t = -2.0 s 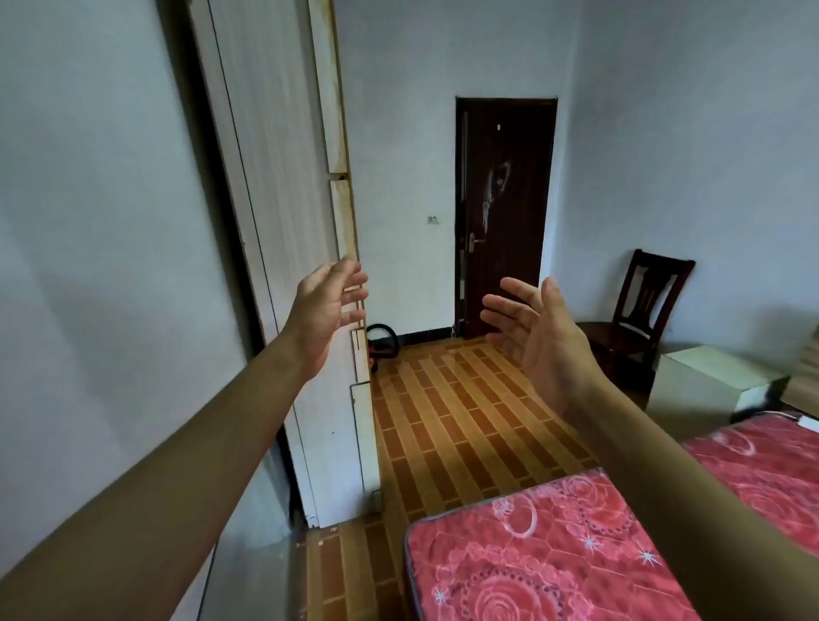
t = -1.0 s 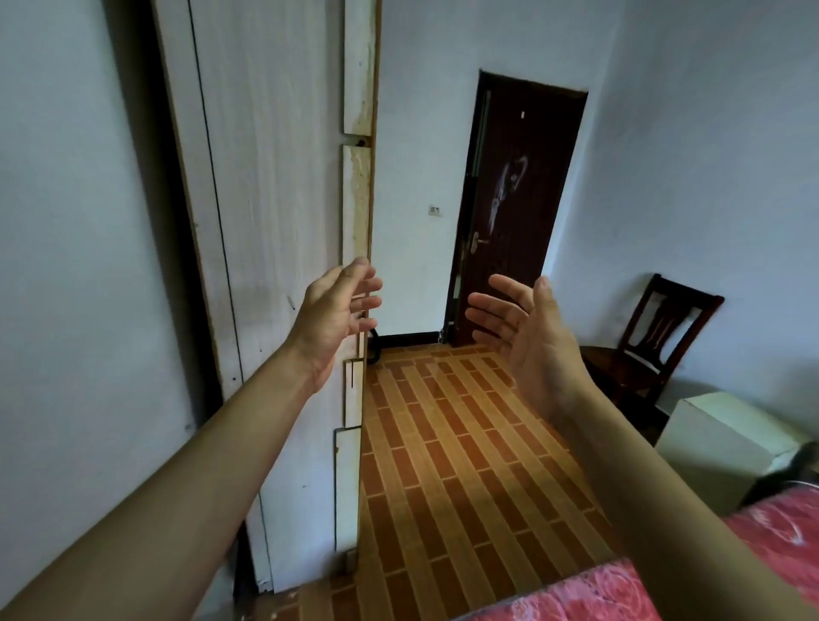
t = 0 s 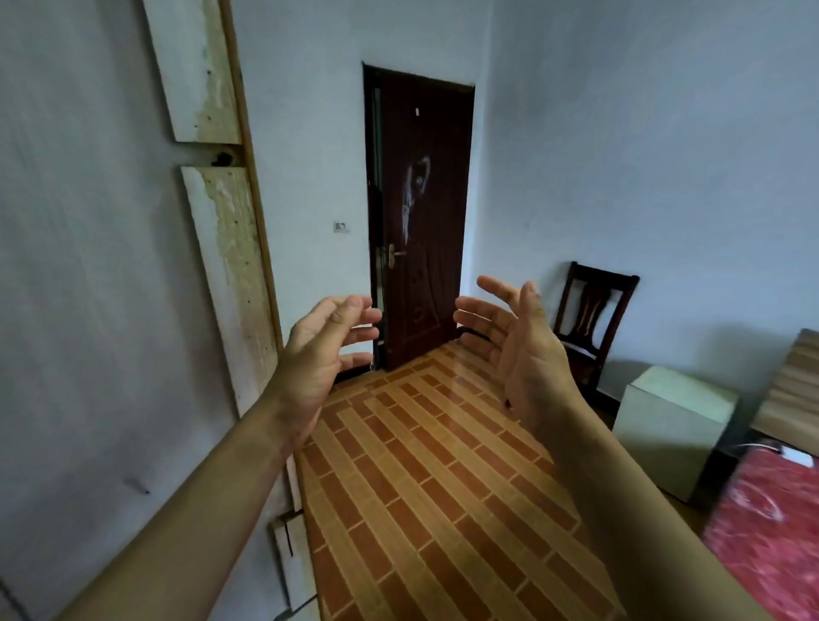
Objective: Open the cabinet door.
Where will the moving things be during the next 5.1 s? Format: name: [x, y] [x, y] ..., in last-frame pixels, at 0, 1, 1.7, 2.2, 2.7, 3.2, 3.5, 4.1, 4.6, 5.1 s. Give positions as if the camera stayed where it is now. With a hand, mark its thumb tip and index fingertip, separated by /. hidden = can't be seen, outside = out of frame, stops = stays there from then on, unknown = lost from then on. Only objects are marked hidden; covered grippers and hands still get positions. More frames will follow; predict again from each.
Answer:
left hand: [354, 297]/[373, 302] [467, 238]/[475, 240] [463, 219]/[466, 222] [436, 216]/[438, 218] [402, 206]/[401, 207] [338, 208]/[338, 209] [301, 205]/[299, 207] [249, 198]/[242, 201] [208, 184]/[199, 183] [167, 171]/[156, 168]
right hand: [526, 284]/[476, 278] [559, 241]/[531, 244] [527, 215]/[509, 220] [487, 204]/[472, 209] [443, 197]/[428, 202] [370, 199]/[358, 203] [332, 195]/[317, 201] [266, 191]/[254, 193] [229, 173]/[214, 175] [176, 165]/[166, 157]

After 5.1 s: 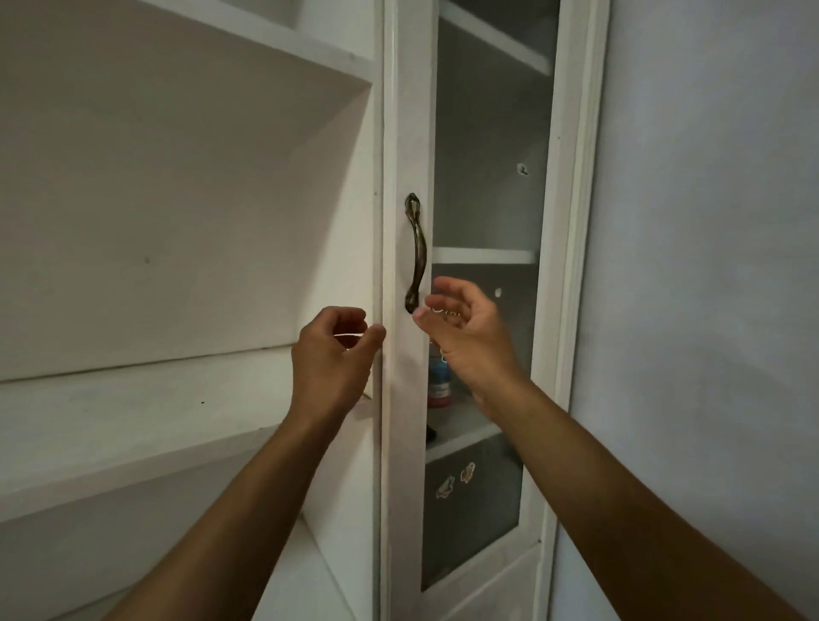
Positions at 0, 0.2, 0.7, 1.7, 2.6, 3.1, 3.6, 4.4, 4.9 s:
white cabinet door with glass panel: [485, 253] [485, 253] [486, 254] [495, 254] [518, 256] [549, 256] [621, 259] [682, 259] [679, 260]
left hand: [379, 322]/[362, 310] [374, 312]/[356, 301] [372, 320]/[371, 317] [370, 321]/[371, 324] [443, 334]/[454, 317] [541, 357]/[532, 330] [695, 375]/[685, 333] outside outside
right hand: [414, 307]/[432, 278] [405, 295]/[421, 274] [400, 274]/[410, 279] [429, 278]/[433, 282] [472, 331]/[495, 292] [549, 352]/[567, 309] [696, 364]/[707, 322] outside outside

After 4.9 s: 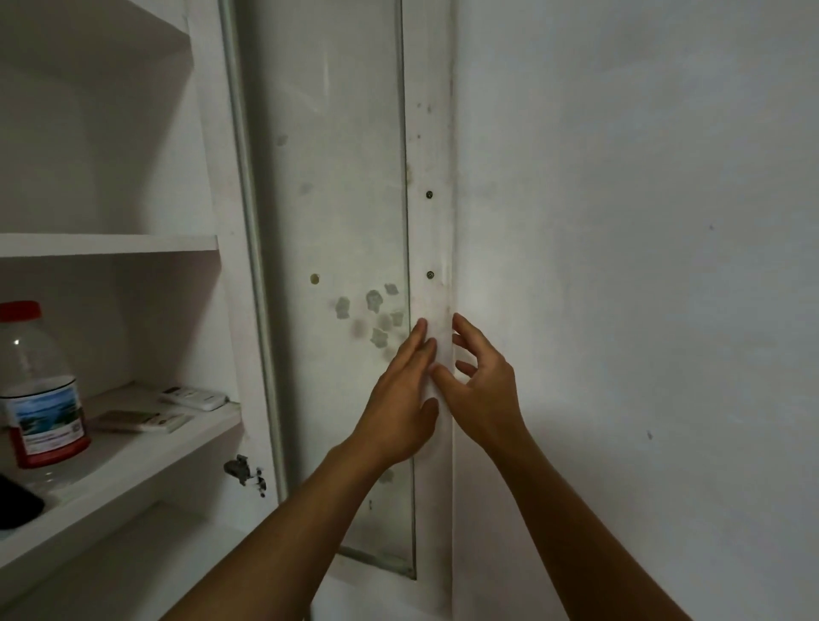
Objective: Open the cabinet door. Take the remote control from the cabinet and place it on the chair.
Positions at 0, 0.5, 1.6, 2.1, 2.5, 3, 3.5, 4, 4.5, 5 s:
white cabinet door with glass panel: [343, 238] [320, 252] [320, 252] [320, 252] [320, 252] [320, 252] [320, 252] [320, 252] hidden hidden
black remote control: [13, 503] [13, 503] outside [5, 497] outside [6, 446] outside outside hidden hidden
left hand: [447, 393]/[433, 330] [375, 366]/[358, 324] [16, 486]/outside outside/[11, 472] outside [27, 469]/outside outside outside unknown
right hand: [430, 352]/[453, 315] [370, 352]/[372, 319] [26, 467]/[11, 461] [15, 489]/[14, 469] [18, 500]/[9, 464] [35, 463]/[23, 429] [35, 432]/[31, 398] outside unknown

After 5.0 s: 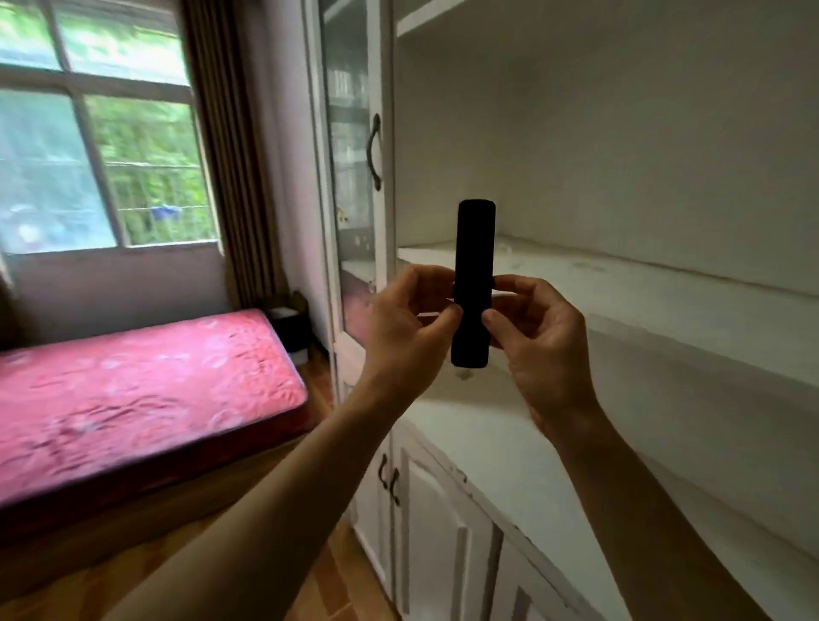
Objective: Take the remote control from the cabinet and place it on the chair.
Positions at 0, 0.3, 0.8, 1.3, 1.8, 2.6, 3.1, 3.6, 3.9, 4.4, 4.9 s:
black remote control: [473, 283] [340, 284] outside outside outside outside outside outside hidden hidden hidden
left hand: [462, 302]/[457, 281] [322, 309]/[317, 286] outside outside outside outside outside outside unknown
right hand: [484, 308]/[491, 283] [351, 311]/[357, 283] outside outside outside outside outside outside unknown

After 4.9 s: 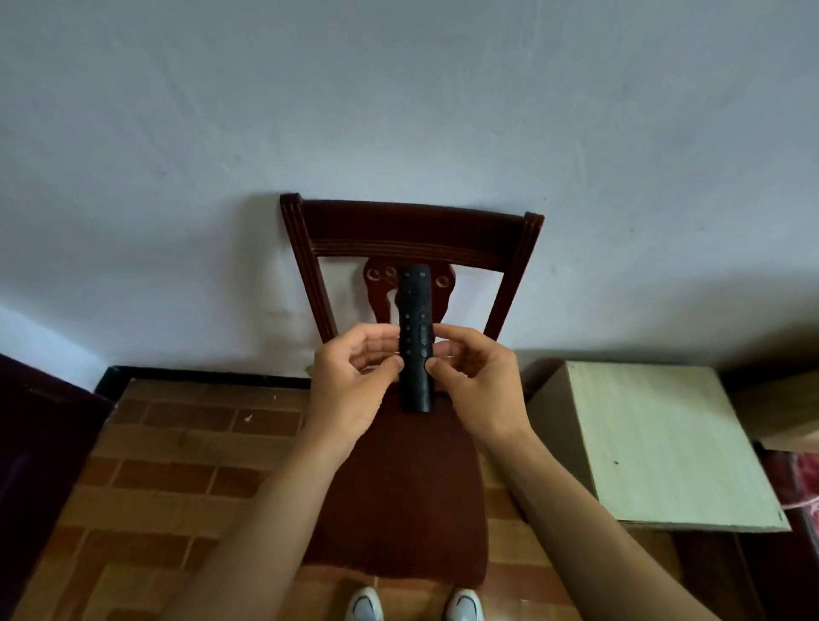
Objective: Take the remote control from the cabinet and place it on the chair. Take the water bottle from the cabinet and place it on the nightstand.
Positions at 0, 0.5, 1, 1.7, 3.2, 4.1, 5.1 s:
black remote control: [416, 338] [385, 406] [373, 432] [355, 432] [305, 421] hidden hidden
left hand: [399, 363]/[402, 333] [376, 419]/[379, 400] [365, 443]/[369, 428] [348, 438]/[350, 426] [292, 295]/[297, 284] unknown
right hand: [432, 363]/[428, 328] [396, 423]/[393, 403] [383, 447]/[379, 431] [357, 446]/[364, 433] [389, 280]/[362, 283] unknown

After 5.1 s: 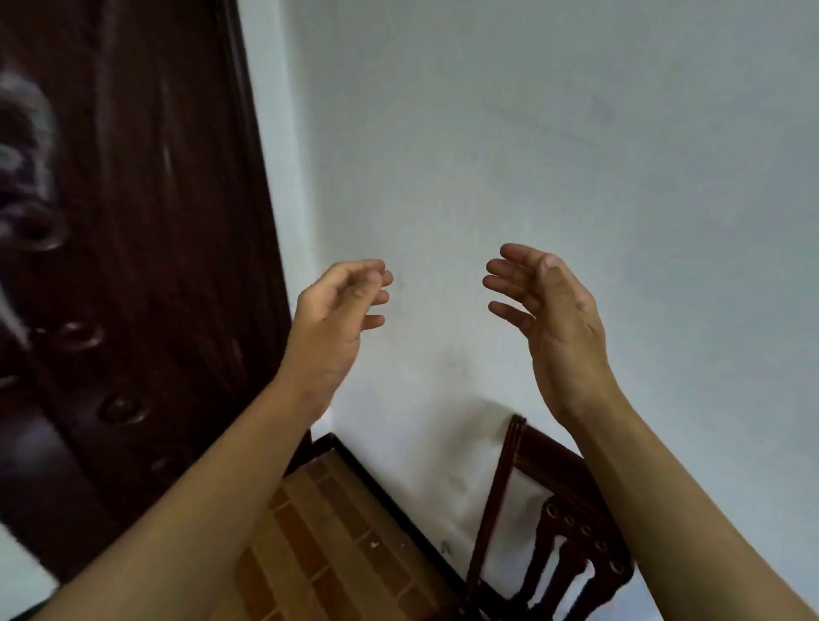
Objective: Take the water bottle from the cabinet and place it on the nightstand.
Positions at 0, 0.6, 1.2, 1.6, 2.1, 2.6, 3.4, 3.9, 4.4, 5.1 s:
right hand: [546, 257]/[504, 251] outside unknown

